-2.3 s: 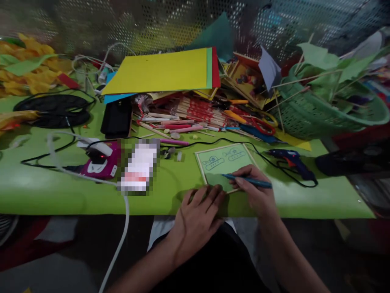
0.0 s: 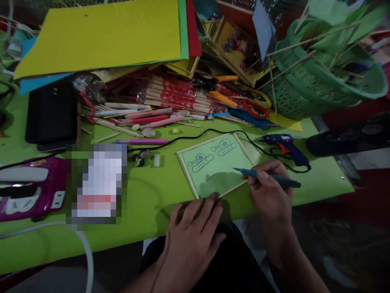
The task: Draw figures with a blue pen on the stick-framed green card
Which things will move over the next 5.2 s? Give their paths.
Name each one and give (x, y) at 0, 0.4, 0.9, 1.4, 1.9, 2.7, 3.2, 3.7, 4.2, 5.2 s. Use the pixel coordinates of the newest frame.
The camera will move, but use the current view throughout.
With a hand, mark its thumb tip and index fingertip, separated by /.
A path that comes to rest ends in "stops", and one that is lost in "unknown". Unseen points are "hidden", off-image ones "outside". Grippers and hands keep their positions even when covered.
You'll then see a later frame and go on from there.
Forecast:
blue pen: (267, 177) (266, 176) (247, 194) (239, 194) (242, 193) (258, 182) (253, 179) (246, 179) (247, 179) (249, 185)
left hand: (225, 229)/(223, 203) (260, 258)/(264, 232) (226, 231)/(227, 207) (225, 230)/(226, 207) (224, 229)/(225, 207) (225, 228)/(226, 208) (224, 227)/(226, 207) (223, 227)/(225, 208) (224, 228)/(226, 208) (225, 232)/(226, 209)
right hand: (256, 170)/(259, 175) (254, 170)/(259, 174) (233, 192)/(237, 190) (226, 193)/(233, 194) (227, 190)/(235, 192) (246, 176)/(250, 180) (239, 174)/(245, 176) (233, 176)/(240, 180) (235, 175)/(240, 178) (237, 184)/(237, 180)

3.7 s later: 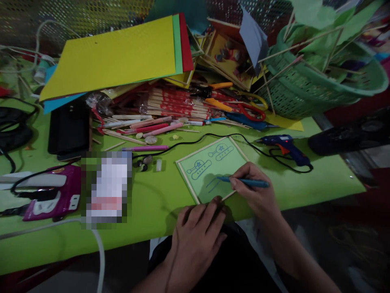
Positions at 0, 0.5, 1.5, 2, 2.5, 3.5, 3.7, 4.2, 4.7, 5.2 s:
blue pen: (243, 181) (244, 180) (246, 186) (235, 190) (246, 184) (235, 190) (234, 190) (232, 192) (233, 194) (244, 189)
right hand: (231, 178)/(237, 181) (232, 177)/(238, 180) (234, 185)/(235, 182) (222, 189)/(227, 190) (234, 183)/(238, 181) (223, 189)/(228, 189) (222, 189)/(228, 190) (220, 192)/(226, 191) (222, 194)/(228, 195) (231, 186)/(237, 187)

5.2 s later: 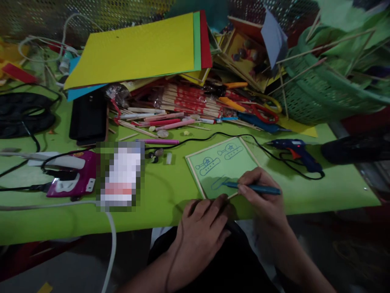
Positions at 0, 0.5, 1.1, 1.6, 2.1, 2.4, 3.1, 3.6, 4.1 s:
blue pen: (252, 188) (254, 180) (253, 181) (256, 182) (258, 183) (260, 175) (245, 182) (242, 183) (239, 182)
right hand: (239, 184)/(245, 186) (242, 177)/(248, 180) (240, 176)/(247, 179) (245, 177)/(251, 182) (245, 177)/(251, 182) (249, 174)/(252, 171) (233, 183)/(235, 181) (231, 183)/(233, 183) (228, 183)/(230, 182)

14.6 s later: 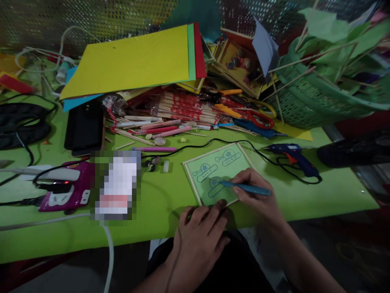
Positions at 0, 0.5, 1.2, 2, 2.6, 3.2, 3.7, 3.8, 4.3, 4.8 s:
blue pen: (244, 187) (245, 188) (262, 178) (241, 171) (235, 171) (235, 172) (233, 173) (232, 174) (230, 176) (227, 176)
left hand: (229, 233)/(229, 213) (229, 232)/(230, 212) (224, 229)/(228, 209) (235, 232)/(235, 208) (236, 230)/(234, 204) stops
right hand: (233, 186)/(236, 186) (233, 186)/(236, 186) (254, 176)/(252, 171) (230, 174)/(228, 171) (223, 173)/(228, 173) (222, 173)/(227, 173) (221, 176)/(226, 176) (220, 177)/(225, 177) (217, 177)/(222, 178) (215, 177)/(219, 177)

